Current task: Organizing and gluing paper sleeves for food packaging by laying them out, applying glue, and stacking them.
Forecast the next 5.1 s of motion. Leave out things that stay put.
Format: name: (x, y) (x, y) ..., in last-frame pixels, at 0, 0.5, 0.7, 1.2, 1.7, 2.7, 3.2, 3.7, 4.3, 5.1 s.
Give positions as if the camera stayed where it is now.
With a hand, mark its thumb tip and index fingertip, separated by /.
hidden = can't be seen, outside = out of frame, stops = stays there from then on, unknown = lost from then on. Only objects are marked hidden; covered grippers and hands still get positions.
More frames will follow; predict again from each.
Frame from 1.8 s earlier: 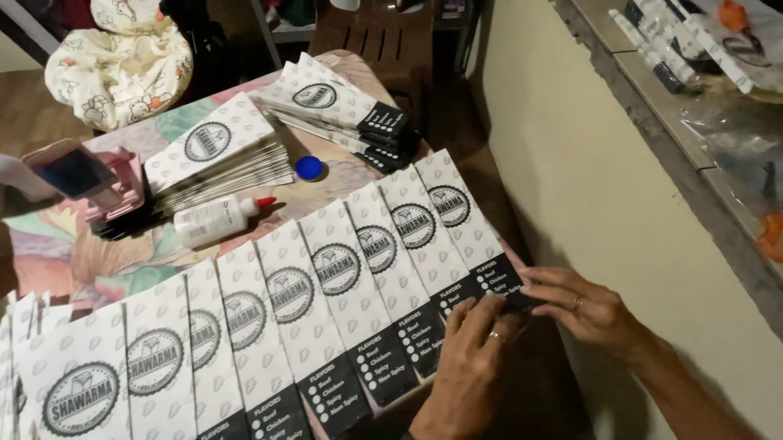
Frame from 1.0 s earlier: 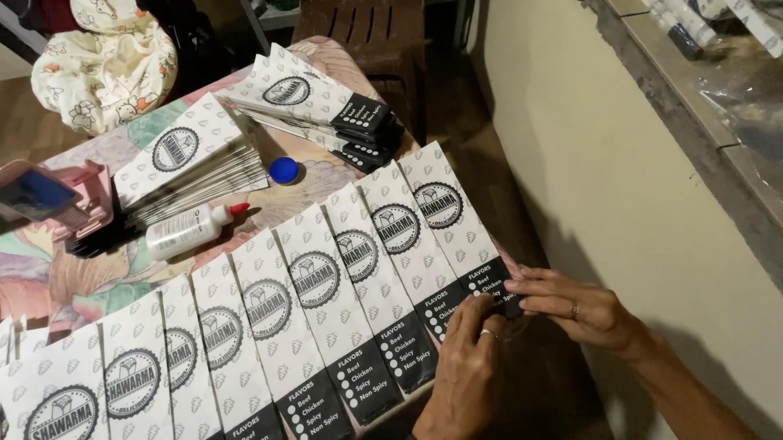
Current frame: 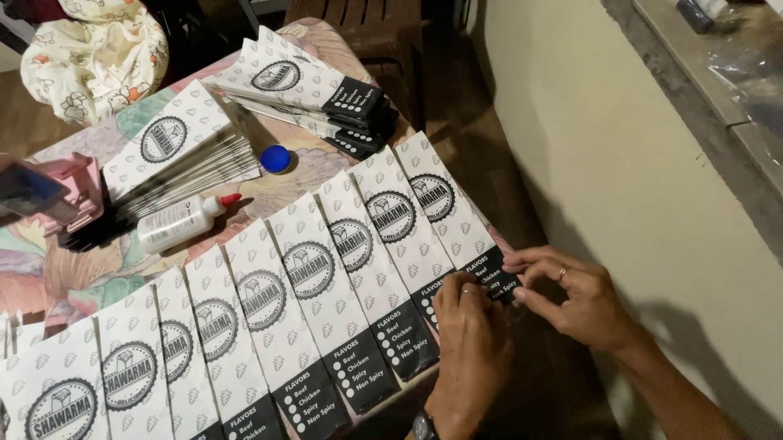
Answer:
left hand: (491, 303)/(492, 300) (514, 303)/(488, 294) (507, 302)/(489, 298) (462, 366)/(455, 328) (449, 358)/(456, 339) (444, 353)/(444, 334) (441, 368)/(446, 332) (397, 400)/(397, 380) (398, 388)/(401, 387) (394, 389)/(391, 372)
right hand: (516, 291)/(523, 289) (509, 285)/(516, 275) (511, 287)/(518, 279) (504, 312)/(485, 300) (491, 338)/(480, 327) (468, 321)/(470, 307) (481, 312)/(472, 309) (438, 375)/(422, 360) (441, 363)/(434, 357) (424, 348)/(416, 344)

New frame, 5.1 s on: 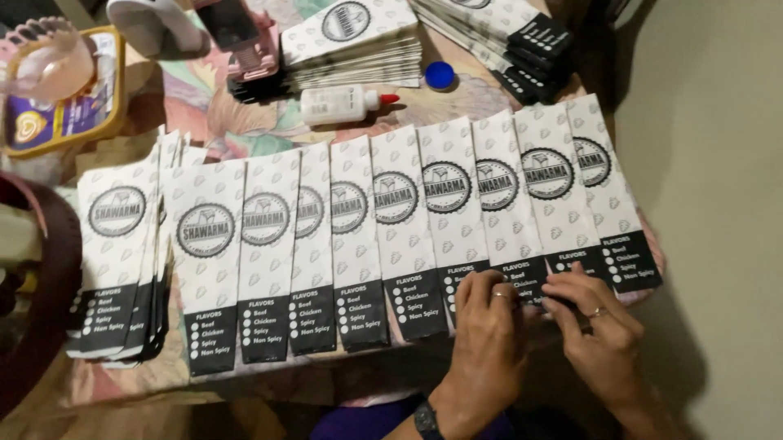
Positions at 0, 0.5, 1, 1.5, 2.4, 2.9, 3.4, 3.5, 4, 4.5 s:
shawarma paper sleeve: (455, 221) (452, 223) (455, 228) (451, 226) (443, 229) (430, 240) stops
left hand: (513, 318)/(516, 302) (486, 339)/(495, 324) (448, 334)/(461, 324) (461, 320)/(454, 321) (452, 336)/(459, 308) (394, 347)/(403, 329) (392, 349)/(403, 341) (393, 349)/(403, 339) (391, 344)/(403, 330) (397, 327)/(390, 320)
right hand: (549, 294)/(546, 287) (543, 305)/(537, 293) (505, 339)/(498, 318) (492, 318)/(496, 318) (486, 313)/(483, 304) (440, 347)/(431, 326) (456, 352)/(440, 333) (455, 348)/(440, 330) (448, 336)/(440, 325) (426, 319)/(437, 315)

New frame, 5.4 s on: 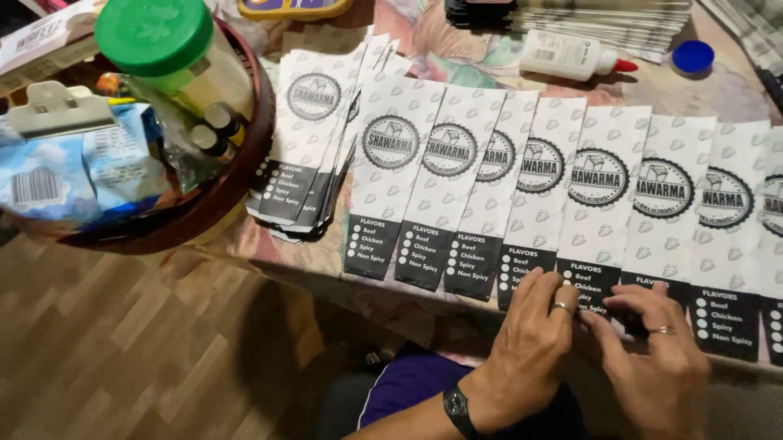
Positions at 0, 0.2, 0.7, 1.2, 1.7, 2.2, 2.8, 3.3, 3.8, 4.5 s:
shawarma paper sleeve: (595, 215) (592, 216) (599, 216) (599, 216) (599, 216) (599, 216) (540, 206) (596, 216) stops
left hand: (555, 325)/(573, 299) (564, 319)/(576, 309) (504, 308)/(521, 294) (512, 316)/(510, 307) (508, 300)/(498, 308) (504, 301)/(504, 289) (484, 298)/(502, 284) (438, 301)/(450, 274) (437, 292)/(444, 283) (454, 282)/(449, 277)
right hand: (597, 307)/(612, 301) (610, 310)/(610, 304) (546, 329)/(548, 308) (576, 330)/(560, 305) (553, 301)/(555, 302) (536, 295)/(549, 283) (543, 296)/(542, 282) (470, 309)/(472, 282) (481, 312)/(481, 297) (481, 289)/(485, 291)

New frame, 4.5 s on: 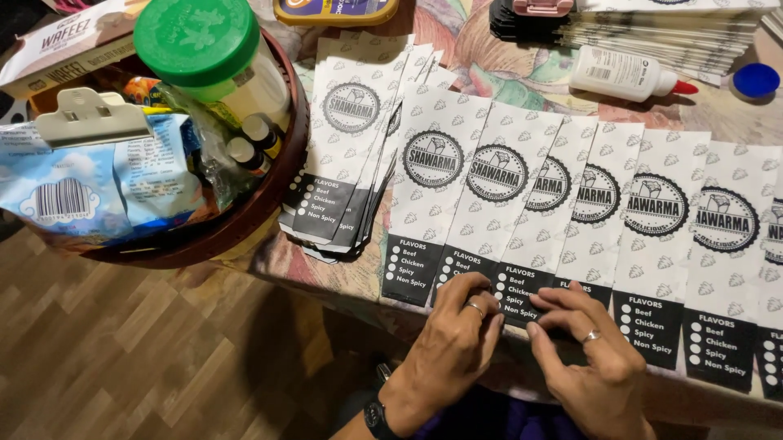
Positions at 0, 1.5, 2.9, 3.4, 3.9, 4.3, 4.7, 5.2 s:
shawarma paper sleeve: (488, 213) (476, 205) (471, 207) (471, 204) (465, 214) (470, 211) stops
left hand: (502, 313)/(496, 307) (416, 314)/(433, 286) (433, 294)/(429, 291) (427, 288)/(426, 281) (423, 294)/(426, 284) (392, 313)/(397, 288) (376, 312)/(386, 279) (381, 300)/(381, 289)
right hand: (531, 321)/(538, 324) (459, 326)/(460, 296) (466, 303)/(470, 313) (463, 302)/(462, 292) (462, 308)/(459, 294) (480, 306)/(468, 286) (415, 318)/(414, 297) (413, 307)/(414, 304)

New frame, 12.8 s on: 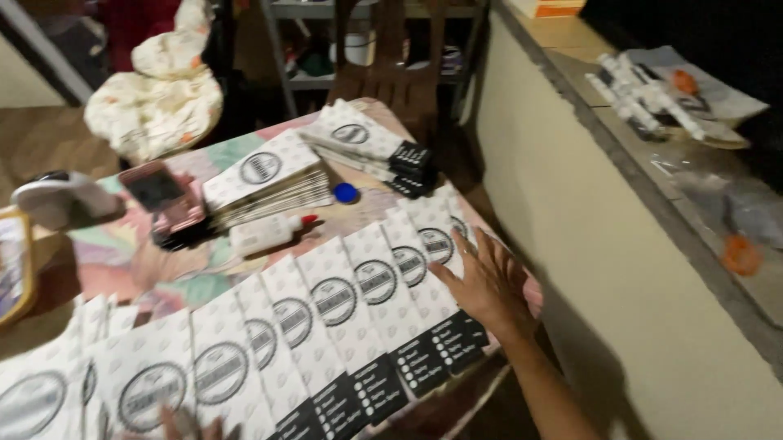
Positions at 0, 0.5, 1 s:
shawarma paper sleeve: (477, 259) (424, 257) hidden
shawarma paper sleeve: (226, 397) (269, 365) hidden
shawarma paper sleeve: hidden (217, 382) (297, 362)
right hand: (428, 268)/(450, 233) (409, 296)/(442, 252) (369, 329)/(378, 294)

